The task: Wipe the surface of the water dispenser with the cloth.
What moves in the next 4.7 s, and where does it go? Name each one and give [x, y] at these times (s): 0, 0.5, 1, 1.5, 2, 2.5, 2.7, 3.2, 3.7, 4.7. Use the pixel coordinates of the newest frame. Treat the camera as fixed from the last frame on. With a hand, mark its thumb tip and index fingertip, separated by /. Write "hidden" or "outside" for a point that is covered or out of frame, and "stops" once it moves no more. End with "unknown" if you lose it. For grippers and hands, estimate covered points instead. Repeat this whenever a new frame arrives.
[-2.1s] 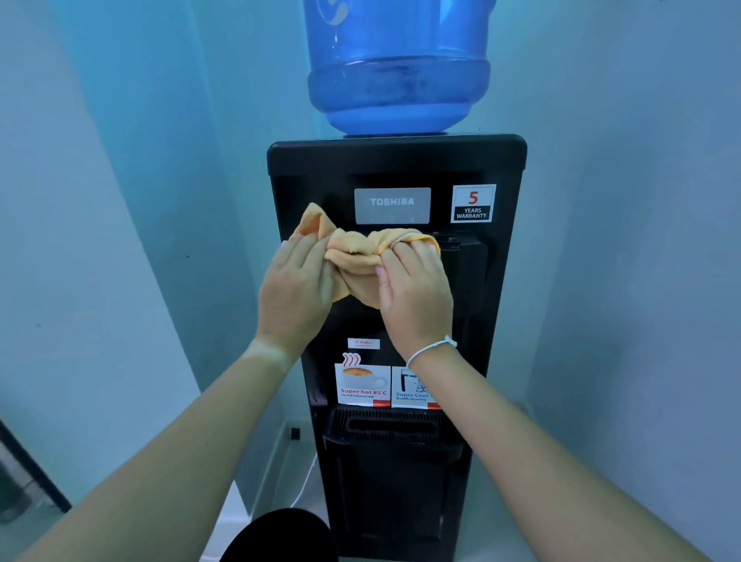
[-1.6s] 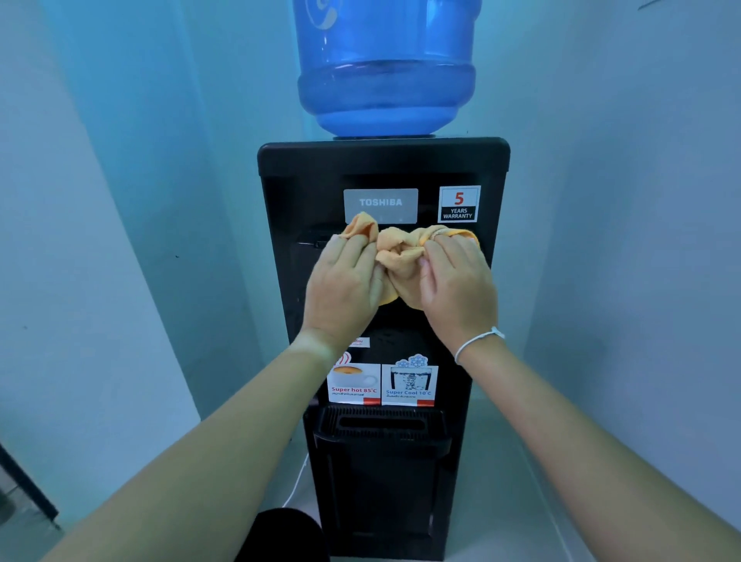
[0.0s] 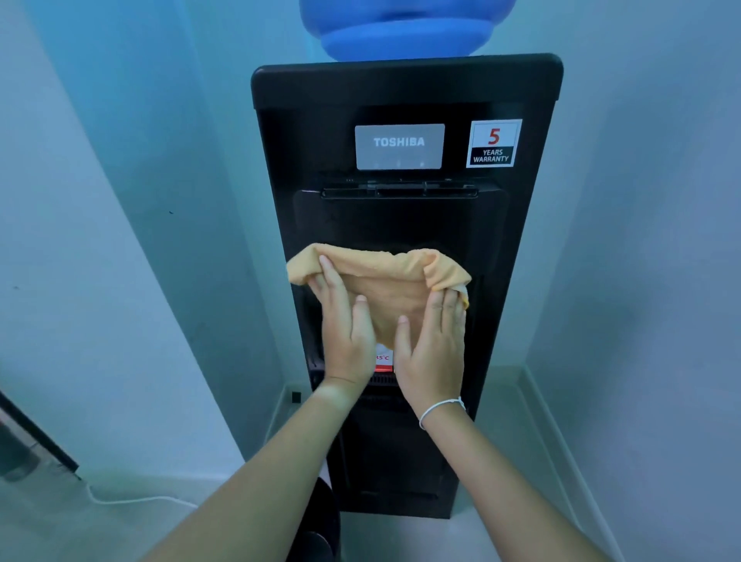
yellow-orange cloth: [384, 287] [367, 288] [347, 289] [443, 265] [447, 259] [428, 254] [373, 248] [336, 275] [338, 292] [401, 342]

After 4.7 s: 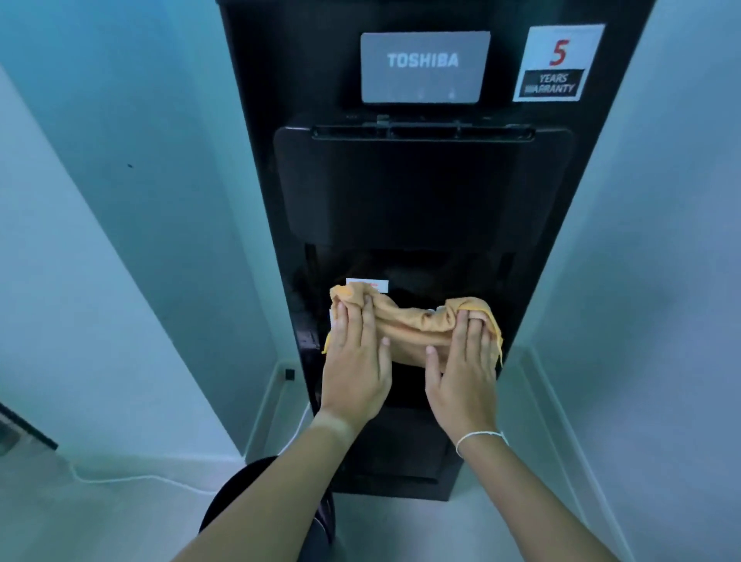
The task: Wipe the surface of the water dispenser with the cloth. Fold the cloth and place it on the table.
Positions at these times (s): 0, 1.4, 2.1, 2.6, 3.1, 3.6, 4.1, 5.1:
yellow-orange cloth: [411, 328] [409, 362] [278, 388] [213, 417] [141, 403] outside outside outside
left hand: [385, 336]/[360, 295] [352, 354]/[347, 356] [178, 365]/[181, 339] [91, 382]/[101, 387] [26, 363]/[22, 376] outside outside outside
right hand: [430, 344]/[463, 305] [457, 352]/[472, 357] [356, 358]/[351, 334] [322, 338]/[331, 364] [242, 324]/[249, 340] outside outside outside

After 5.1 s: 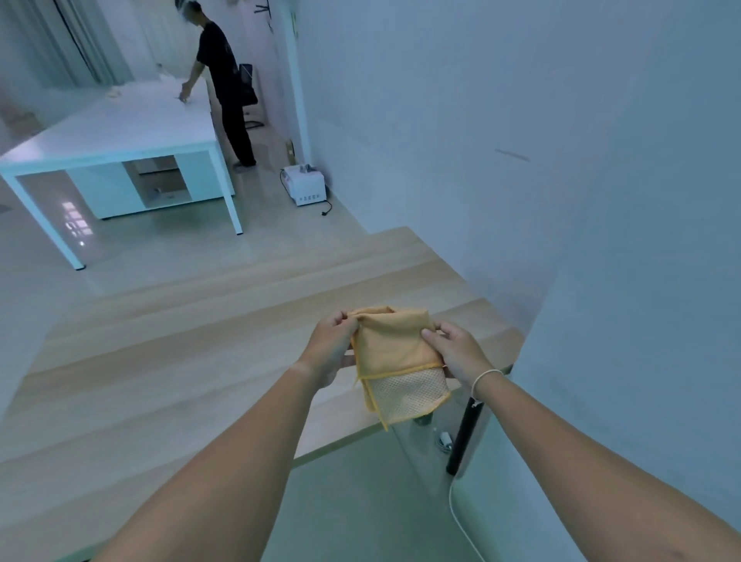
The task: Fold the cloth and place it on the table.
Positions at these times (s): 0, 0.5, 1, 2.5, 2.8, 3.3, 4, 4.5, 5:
yellow-orange cloth: [397, 362] [400, 341] [394, 337] [390, 261] [392, 252] [380, 256] [379, 237] [378, 252] [391, 271]
left hand: [360, 318]/[369, 318] [375, 318]/[384, 313] [367, 328]/[366, 318] [388, 201]/[385, 212] [388, 211]/[394, 207] [372, 209]/[380, 204] [342, 205]/[339, 203] [342, 207]/[347, 205] [361, 271]/[361, 268]
right hand: [424, 329]/[417, 329] [420, 324]/[423, 322] [375, 353]/[380, 358] [394, 208]/[395, 210] [396, 200]/[385, 200] [414, 227]/[405, 221] [398, 215]/[399, 209] [403, 219]/[404, 210] [421, 266]/[420, 259]

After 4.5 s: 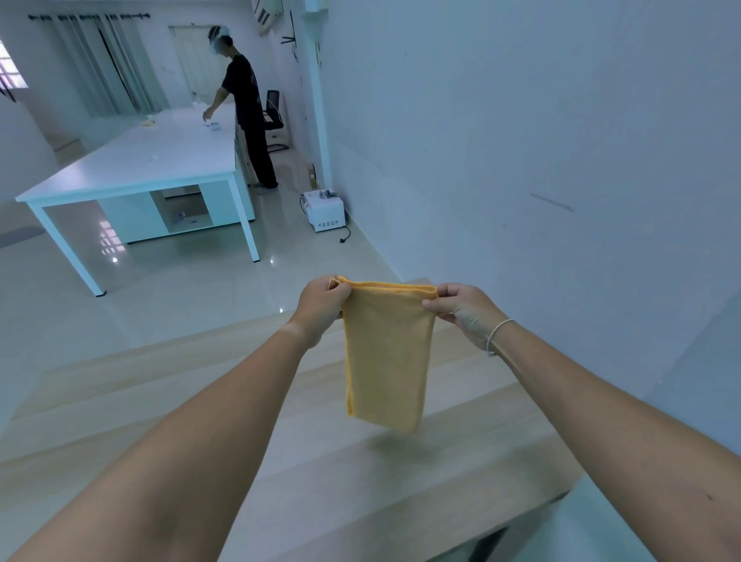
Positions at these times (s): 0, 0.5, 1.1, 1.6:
yellow-orange cloth: [387, 353] [403, 377] [403, 441] [406, 442]
left hand: [343, 291]/[348, 290] [364, 376]/[365, 370] [369, 429]/[355, 412] [376, 455]/[369, 425]
right hand: [421, 309]/[421, 300] [443, 369]/[442, 364] [434, 425]/[438, 404] [441, 445]/[446, 438]

